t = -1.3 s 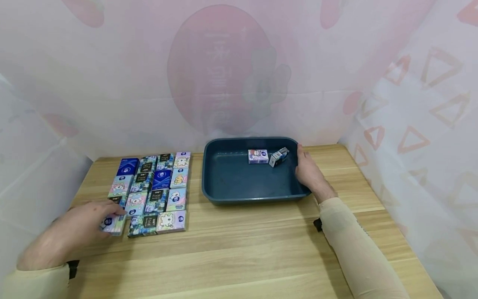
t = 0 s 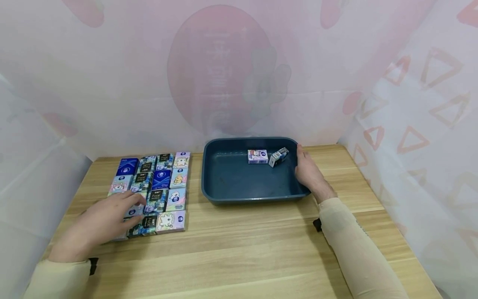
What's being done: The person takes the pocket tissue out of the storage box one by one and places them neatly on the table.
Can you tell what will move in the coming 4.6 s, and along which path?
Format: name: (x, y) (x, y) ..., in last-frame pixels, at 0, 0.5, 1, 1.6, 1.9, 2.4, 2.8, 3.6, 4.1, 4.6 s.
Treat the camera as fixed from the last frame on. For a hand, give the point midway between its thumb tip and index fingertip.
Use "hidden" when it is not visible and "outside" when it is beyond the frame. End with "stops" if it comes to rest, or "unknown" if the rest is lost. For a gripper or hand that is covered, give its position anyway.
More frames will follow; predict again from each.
left hand: (140, 212) (168, 200) (192, 190) (226, 180) (238, 174) (254, 165) (257, 165) stops

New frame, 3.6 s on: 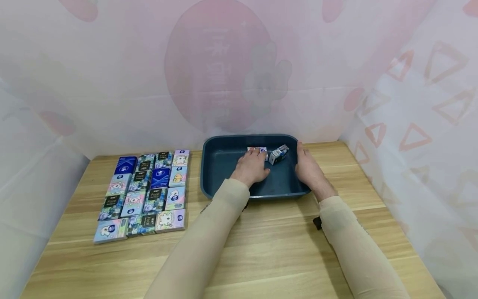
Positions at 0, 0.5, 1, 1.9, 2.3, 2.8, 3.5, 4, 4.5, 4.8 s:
purple cartoon tissue pack: (257, 153) (257, 153) (258, 153) (258, 169) (255, 177) (248, 177) (235, 189) (221, 204) (218, 220) (216, 221)
left hand: (261, 160) (263, 162) (260, 160) (254, 164) (252, 175) (244, 176) (233, 189) (220, 203) (217, 219) (215, 222)

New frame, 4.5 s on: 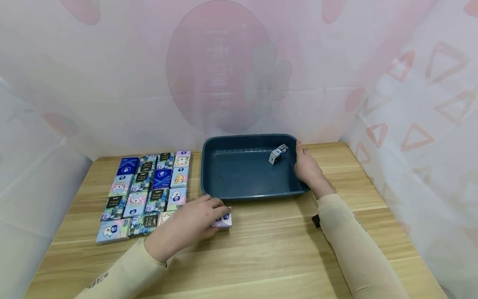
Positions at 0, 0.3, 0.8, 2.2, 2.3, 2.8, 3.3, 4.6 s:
dark floral tissue pack: (278, 154) (278, 154) (278, 154) (278, 154) (278, 154) (278, 154) (279, 152) (273, 168)
left hand: (218, 219) (217, 223) (216, 217) (262, 188) (265, 184) (274, 166) (278, 160) (268, 165)

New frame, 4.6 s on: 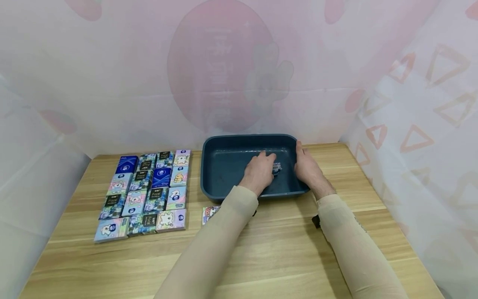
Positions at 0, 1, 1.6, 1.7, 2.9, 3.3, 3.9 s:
dark floral tissue pack: (273, 168) (261, 178) (256, 196) (256, 199) (249, 219) (247, 214) (244, 213)
left hand: (268, 165) (254, 177) (246, 196) (246, 198) (242, 215) (238, 214) (229, 199)

